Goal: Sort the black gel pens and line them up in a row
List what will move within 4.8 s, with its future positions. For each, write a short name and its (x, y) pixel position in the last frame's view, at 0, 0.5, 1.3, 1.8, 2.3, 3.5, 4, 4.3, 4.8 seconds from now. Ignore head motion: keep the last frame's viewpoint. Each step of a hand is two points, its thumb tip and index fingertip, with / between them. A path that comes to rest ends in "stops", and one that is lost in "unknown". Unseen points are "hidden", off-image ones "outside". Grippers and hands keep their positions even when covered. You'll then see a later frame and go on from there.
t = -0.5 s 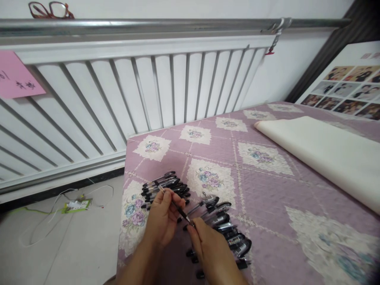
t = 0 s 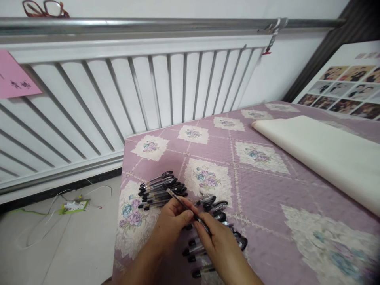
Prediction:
black gel pen: (186, 207) (175, 200) (197, 200) (202, 217) (204, 221) (203, 223) stops
left hand: (194, 210)/(188, 204) (183, 200)/(178, 197) (181, 205)/(163, 187) (198, 221)/(206, 214) (199, 223)/(209, 222) (197, 224)/(203, 223) (197, 228)/(203, 228) (196, 230)/(203, 228) (194, 229)/(208, 225)
right hand: (197, 221)/(192, 218) (201, 231)/(197, 225) (211, 213)/(210, 217) (208, 218)/(204, 218) (210, 218)/(212, 230) (208, 225)/(204, 220) (207, 228)/(203, 224) (209, 227)/(206, 230) (213, 224)/(205, 224)

